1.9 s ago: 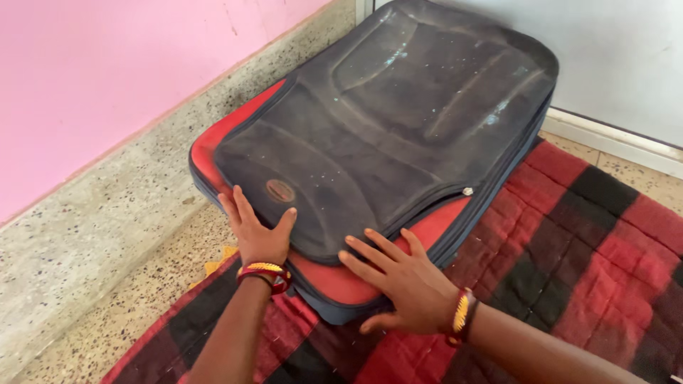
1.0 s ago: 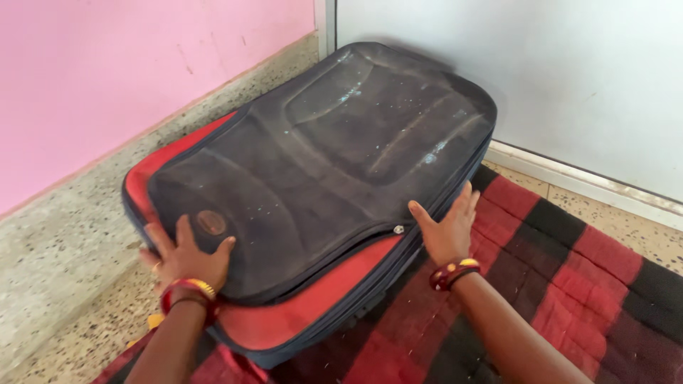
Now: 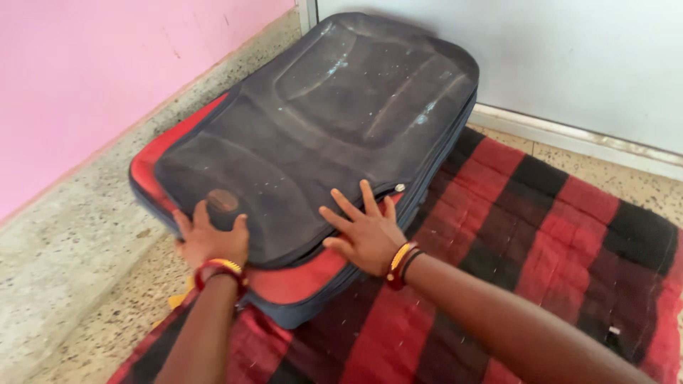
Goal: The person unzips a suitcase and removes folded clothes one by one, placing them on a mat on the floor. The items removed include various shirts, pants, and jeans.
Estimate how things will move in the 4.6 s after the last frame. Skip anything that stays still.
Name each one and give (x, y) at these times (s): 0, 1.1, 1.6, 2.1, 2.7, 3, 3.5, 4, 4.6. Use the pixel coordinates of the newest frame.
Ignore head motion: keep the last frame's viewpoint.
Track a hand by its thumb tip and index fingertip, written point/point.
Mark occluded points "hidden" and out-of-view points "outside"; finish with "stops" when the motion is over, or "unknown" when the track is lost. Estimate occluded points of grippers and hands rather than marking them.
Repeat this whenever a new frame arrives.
black and red suitcase: (309, 155) (310, 151) (335, 129) (333, 134) (334, 137) (337, 139) (345, 128) (336, 141) (334, 122)
left hand: (242, 218)/(197, 201) (232, 234)/(199, 216) (296, 196)/(271, 150) (385, 177)/(370, 147) (378, 192)/(360, 161) (347, 233)/(320, 200) (373, 213)/(347, 177) (361, 220)/(339, 187) (451, 136)/(439, 96)
right hand: (329, 242)/(325, 201) (413, 143)/(407, 118) (464, 107)/(467, 79) (432, 137)/(424, 112) (389, 175)/(382, 147) (380, 196)/(367, 165) (379, 192)/(368, 160) (375, 194)/(363, 165) (461, 94)/(463, 73)

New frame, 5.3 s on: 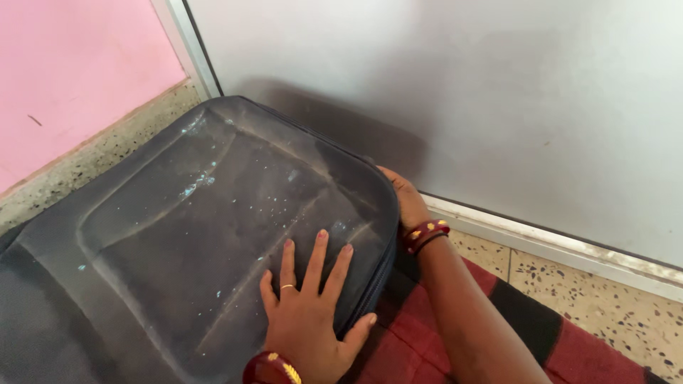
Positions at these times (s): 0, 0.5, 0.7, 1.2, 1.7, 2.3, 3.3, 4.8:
black and red suitcase: (144, 299) (138, 294) (135, 292) (133, 295) (123, 304) (105, 321) (87, 351) (105, 334)
left hand: (369, 318)/(347, 242) (371, 325)/(348, 248) (372, 325)/(349, 247) (374, 327)/(352, 251) (369, 322)/(349, 249) (360, 324)/(339, 251) (333, 374)/(319, 303) (337, 367)/(325, 302)
right hand: (377, 178)/(366, 166) (384, 181)/(374, 173) (386, 181)/(375, 177) (388, 180)/(376, 179) (405, 194)/(400, 192) (404, 225)/(401, 220) (406, 241)/(404, 237) (418, 210)/(409, 212)

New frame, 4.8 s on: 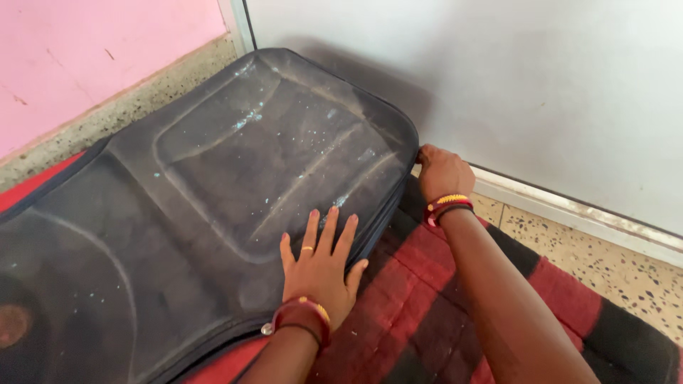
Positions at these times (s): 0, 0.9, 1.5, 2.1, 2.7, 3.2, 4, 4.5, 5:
black and red suitcase: (176, 229) (177, 231) (174, 232) (176, 247) (187, 242) (196, 246) (191, 226) (190, 229) (200, 226)
left hand: (361, 262)/(353, 213) (361, 262)/(350, 215) (358, 270)/(348, 220) (357, 265)/(344, 219) (355, 278)/(338, 222) (320, 324)/(280, 253) (294, 331)/(263, 253) (259, 320)/(263, 292) (303, 330)/(280, 266)
right hand: (428, 156)/(420, 159) (411, 162)/(412, 139) (414, 145)/(409, 143) (421, 186)/(413, 183) (388, 233)/(393, 237) (391, 227)/(399, 230) (333, 333)/(330, 334) (322, 340)/(327, 342) (307, 328)/(316, 330)

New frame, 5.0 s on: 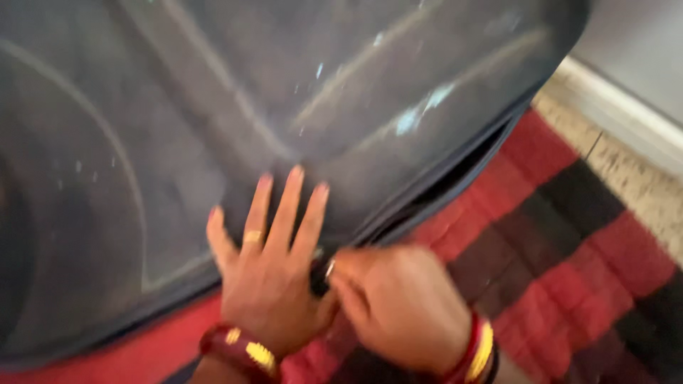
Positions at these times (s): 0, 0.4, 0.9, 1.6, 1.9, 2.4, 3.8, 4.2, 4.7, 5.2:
black and red suitcase: (213, 107) (194, 170) (157, 167) (152, 184) (161, 184) (174, 175) (133, 165) (128, 168) (71, 194) (35, 230)
left hand: (333, 277)/(319, 193) (326, 291)/(313, 220) (248, 342)/(192, 267) (262, 348)/(272, 320) (255, 347)/(264, 341) (254, 351)/(257, 349) outside/(167, 383) outside outside outside
right hand: (339, 286)/(350, 289) (332, 288)/(346, 289) (293, 327)/(311, 317) (270, 372)/(282, 354) (306, 351)/(300, 327) (313, 334)/(298, 307) (224, 373)/(217, 343) (222, 374)/(219, 346) outside/(171, 369) outside

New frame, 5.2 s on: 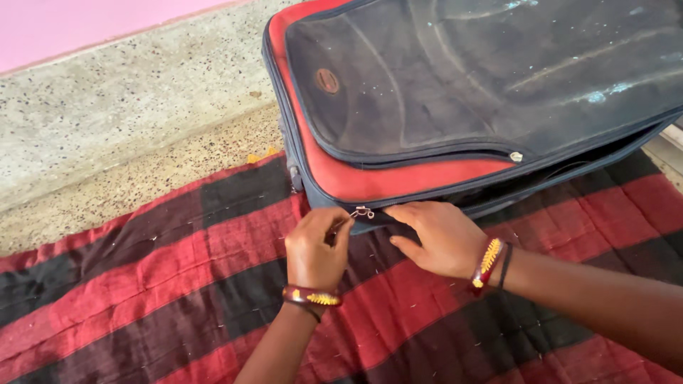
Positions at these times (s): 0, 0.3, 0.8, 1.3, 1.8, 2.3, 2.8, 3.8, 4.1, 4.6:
black and red suitcase: (467, 83) (459, 83) (456, 86) (454, 85) (449, 81) (449, 79) (458, 79) (460, 86) (458, 84) (465, 84)
left hand: (348, 222)/(344, 213) (344, 219)/(345, 213) (350, 216)/(346, 215) (341, 217)/(339, 225) (318, 213)/(316, 220) (299, 201)/(295, 205) (295, 200)/(295, 198) (337, 194)/(295, 179) (344, 170)/(290, 164) (351, 167)/(304, 165)
right hand: (392, 241)/(383, 209) (389, 232)/(383, 213) (382, 228)/(373, 204) (380, 227)/(372, 206) (380, 226)/(371, 208) (348, 213)/(337, 190) (312, 203)/(310, 200) (294, 184)/(297, 186) (287, 175)/(290, 171) (284, 160)/(284, 157)

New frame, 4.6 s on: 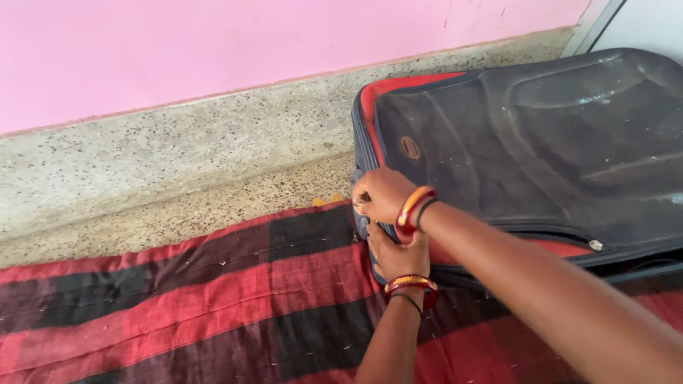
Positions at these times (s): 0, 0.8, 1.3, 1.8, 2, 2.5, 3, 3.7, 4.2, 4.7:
black and red suitcase: (540, 169) (530, 166) (529, 165) (521, 161) (524, 161) (517, 158) (501, 156) (500, 151) (510, 143) (507, 147)
left hand: (421, 225)/(373, 217) (413, 224)/(380, 229) (426, 225)/(365, 219) (419, 227)/(365, 218) (416, 216)/(362, 200) (383, 183)/(353, 166) (383, 187)/(358, 164) (377, 151)/(355, 131) (375, 153)/(357, 130) (377, 154)/(361, 130)
right hand: (363, 210)/(363, 208) (369, 211)/(363, 204) (378, 211)/(374, 210) (363, 158)/(365, 157) (365, 157)/(366, 155) (361, 153)/(362, 154) (352, 119)/(355, 121) (356, 113)/(356, 112) (353, 108)/(354, 108) (356, 107)/(360, 106)

